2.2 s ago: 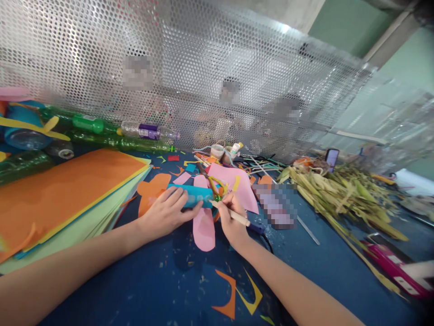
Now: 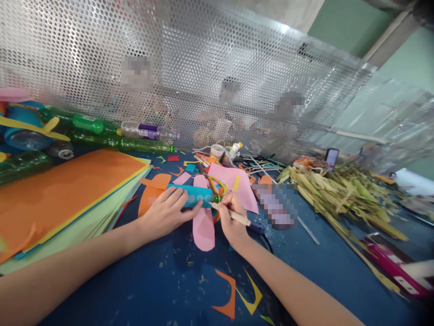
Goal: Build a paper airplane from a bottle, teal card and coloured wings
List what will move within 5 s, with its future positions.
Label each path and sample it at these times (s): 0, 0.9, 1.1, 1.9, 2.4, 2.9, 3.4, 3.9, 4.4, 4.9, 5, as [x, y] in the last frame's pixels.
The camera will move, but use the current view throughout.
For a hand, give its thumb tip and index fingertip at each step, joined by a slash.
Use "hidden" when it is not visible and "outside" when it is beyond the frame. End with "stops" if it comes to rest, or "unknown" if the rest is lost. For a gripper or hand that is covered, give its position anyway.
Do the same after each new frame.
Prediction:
teal bottle airplane with pink wings and orange tail: [191, 195] [190, 196] [190, 196] [187, 199] [187, 199] [187, 199] [184, 202] [179, 172] [180, 171] [172, 164] [170, 165]
left hand: [186, 209]/[200, 204] [186, 209]/[205, 205] [188, 208]/[197, 195] [128, 149]/[128, 158] [179, 158]/[180, 154] [190, 178]/[194, 175] [184, 200]/[203, 182] [177, 169]/[179, 141] [180, 167]/[168, 139] [168, 155]/[158, 148] [166, 156]/[157, 150]
right hand: [220, 203]/[225, 211] [224, 199]/[226, 204] [224, 199]/[225, 200] [220, 199]/[221, 200] [219, 200]/[219, 203] [220, 200]/[220, 202] [224, 199]/[224, 199] [224, 199]/[222, 199] stops

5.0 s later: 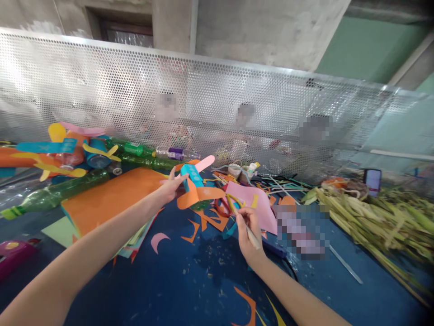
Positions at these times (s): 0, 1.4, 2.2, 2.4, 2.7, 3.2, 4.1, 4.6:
teal bottle airplane with pink wings and orange tail: [193, 182] [191, 200] [191, 204] [189, 205] stops
white marker pen: [248, 229] [246, 229] [246, 230] [243, 229] [238, 227] [236, 217] [236, 216] [231, 220]
left hand: [190, 174]/[182, 169] [193, 211]/[206, 199] [202, 218]/[211, 194] [204, 215]/[213, 191] [205, 210]/[208, 192] [203, 212]/[210, 206] stops
right hand: [239, 215]/[238, 215] [238, 215]/[237, 216] [237, 216]/[236, 218] [233, 218]/[234, 220] [228, 214]/[228, 214] [228, 207]/[230, 214] [228, 206]/[230, 212] [223, 210]/[227, 217]

